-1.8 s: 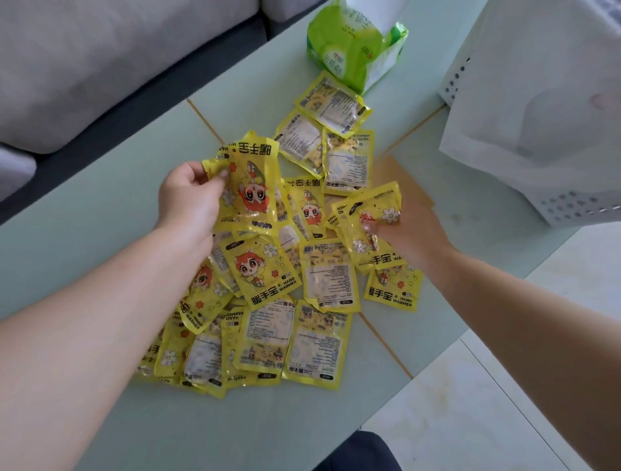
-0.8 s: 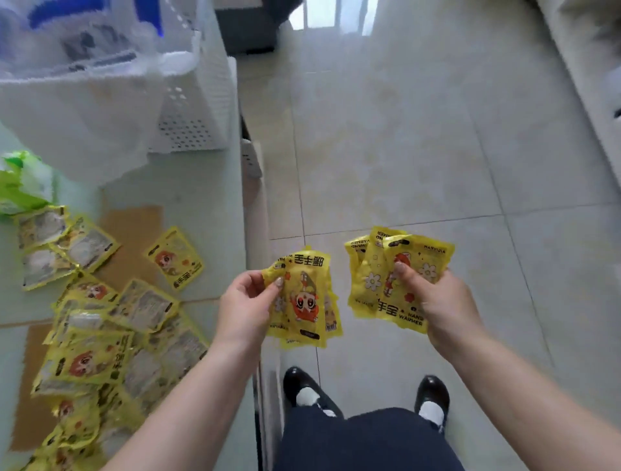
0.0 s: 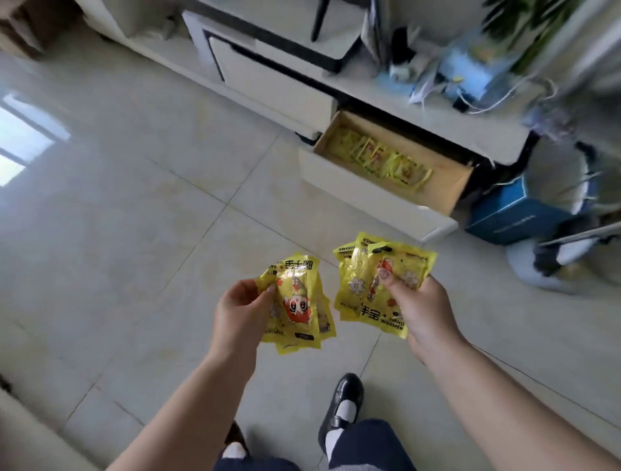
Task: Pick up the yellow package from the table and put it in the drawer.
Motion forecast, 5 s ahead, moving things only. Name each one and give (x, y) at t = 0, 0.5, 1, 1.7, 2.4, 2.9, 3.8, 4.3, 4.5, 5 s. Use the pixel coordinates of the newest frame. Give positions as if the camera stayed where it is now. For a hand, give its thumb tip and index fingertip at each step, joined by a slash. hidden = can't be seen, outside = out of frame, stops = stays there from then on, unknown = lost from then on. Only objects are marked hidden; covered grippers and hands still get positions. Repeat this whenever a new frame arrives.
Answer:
yellow hand warmer packet bunch: (296, 304) (387, 208) (406, 144) (394, 163) (401, 171) (400, 166) (393, 165) stops
yellow hand warmer packet bunch: (383, 284) (470, 215) (464, 169) (429, 180) (430, 184) (432, 185) (431, 181) stops
left hand: (272, 287)/(274, 287) (380, 182)/(380, 184) (410, 122)/(407, 122) (394, 145)/(391, 148) (401, 175)/(409, 173) (418, 186)/(428, 166) (385, 178)/(402, 158) (397, 189)/(411, 178) (404, 186)/(414, 179) (392, 189)/(414, 175)
right hand: (375, 268)/(381, 269) (472, 200)/(471, 206) (468, 156)/(469, 159) (432, 166)/(437, 175) (433, 173)/(446, 180) (435, 175)/(448, 168) (417, 187)/(439, 166) (419, 188)/(438, 166) (418, 187)/(438, 166) (422, 177)/(440, 166)

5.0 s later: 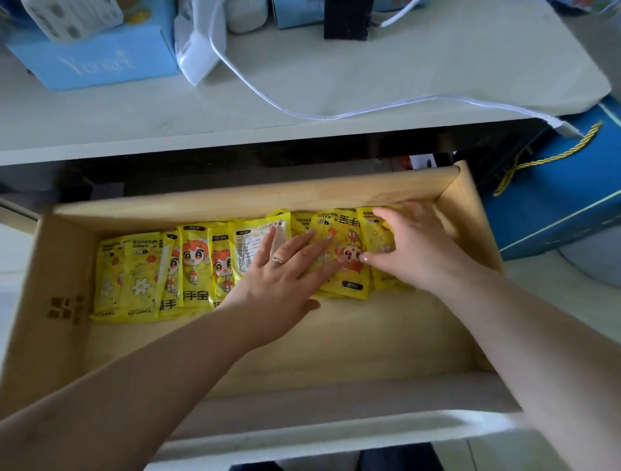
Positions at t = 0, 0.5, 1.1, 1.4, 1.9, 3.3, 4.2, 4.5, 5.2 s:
yellow hand warmer packet bunch: (381, 246) (396, 251) stops
left hand: (308, 312)/(336, 256) outside/(196, 448) unknown
right hand: (357, 253)/(374, 200) outside/(351, 411) unknown

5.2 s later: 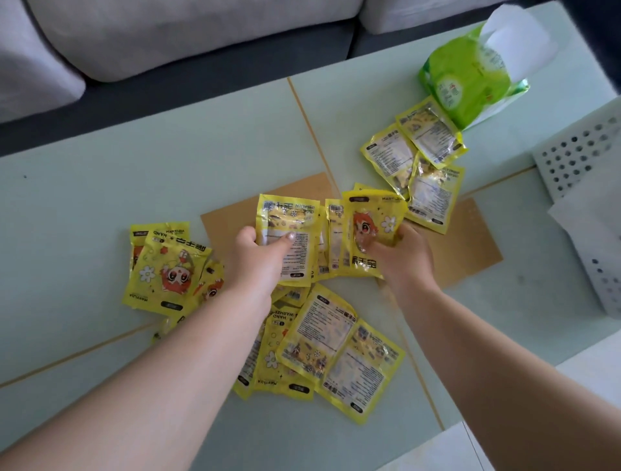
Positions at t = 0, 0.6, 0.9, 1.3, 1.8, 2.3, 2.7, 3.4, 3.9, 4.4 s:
yellow hand warmer packet stack: (289, 239) (288, 243) (275, 262) (404, 324) outside outside outside outside outside outside
yellow hand warmer packet stack: (367, 233) (354, 236) (372, 259) (488, 346) outside outside outside outside outside outside
left hand: (288, 227)/(277, 232) (288, 226)/(278, 230) (273, 248)/(258, 245) (411, 303)/(360, 272) outside outside outside outside outside outside
right hand: (357, 234)/(367, 235) (349, 239)/(363, 230) (362, 253)/(375, 241) (469, 334)/(475, 322) outside outside outside unknown

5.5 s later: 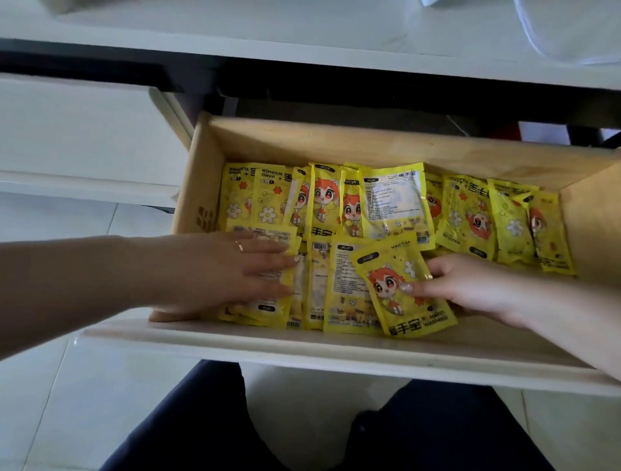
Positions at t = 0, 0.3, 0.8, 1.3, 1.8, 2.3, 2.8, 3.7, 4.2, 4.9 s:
yellow hand warmer packet stack: (264, 279) (250, 280) (249, 271) (249, 271) (242, 266) (242, 266) (242, 266) hidden hidden hidden
left hand: (231, 299)/(294, 284) (190, 312)/(255, 290) (293, 298)/(355, 295) (315, 296)/(371, 288) (323, 302)/(335, 242) unknown
right hand: (393, 285)/(397, 284) (402, 290)/(443, 303) (404, 298)/(439, 331) (405, 296)/(440, 315) (413, 281)/(406, 288) unknown

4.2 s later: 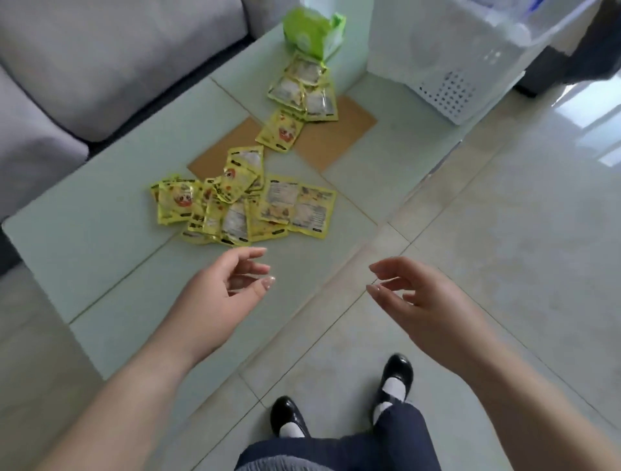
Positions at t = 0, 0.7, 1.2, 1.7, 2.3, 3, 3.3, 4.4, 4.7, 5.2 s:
yellow packet bunch with white label: (279, 200) (279, 200) (278, 193) (259, 186) (234, 174) (153, 204) (162, 199) (165, 204) (156, 207) (229, 178)
yellow packet bunch with white label: (312, 210) (306, 222) (312, 231) (320, 208) (269, 171) (267, 182) (263, 188) (261, 235) (257, 212) (299, 196)
left hand: (269, 280)/(272, 253) (267, 197)/(238, 187) (284, 200)/(258, 195) (261, 190)/(250, 198) (232, 176)/(218, 178) (163, 207)/(154, 199) (169, 201)/(162, 197) (166, 205)/(155, 202) (159, 207)/(147, 201) (232, 179)/(225, 167)
right hand: (366, 284)/(366, 270) (311, 204)/(286, 203) (323, 213)/(304, 208) (322, 210)/(316, 193) (262, 166)/(255, 162) (256, 178)/(234, 169) (243, 183)/(240, 178) (240, 228)/(247, 224) (232, 199)/(232, 196) (279, 170)/(281, 170)

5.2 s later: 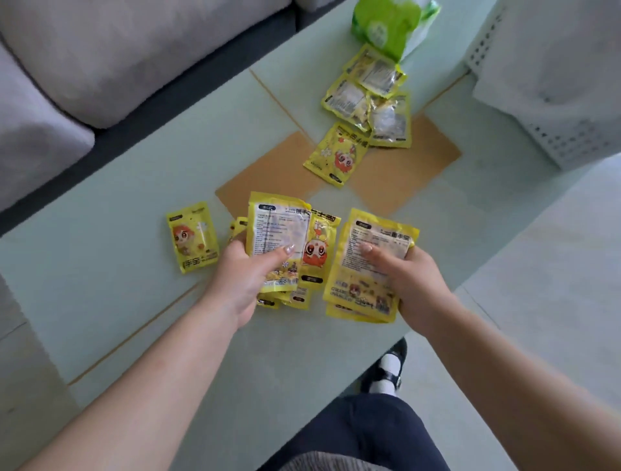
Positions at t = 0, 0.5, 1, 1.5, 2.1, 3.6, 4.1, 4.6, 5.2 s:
yellow packet bunch with white label: (286, 245) (465, 313) outside outside outside outside outside outside outside
yellow packet bunch with white label: (370, 266) (565, 397) outside outside outside outside outside outside outside
left hand: (291, 249)/(284, 232) (487, 327)/(483, 304) outside outside outside outside outside outside outside
right hand: (359, 248)/(358, 241) (570, 373)/(562, 363) outside outside outside outside outside outside outside

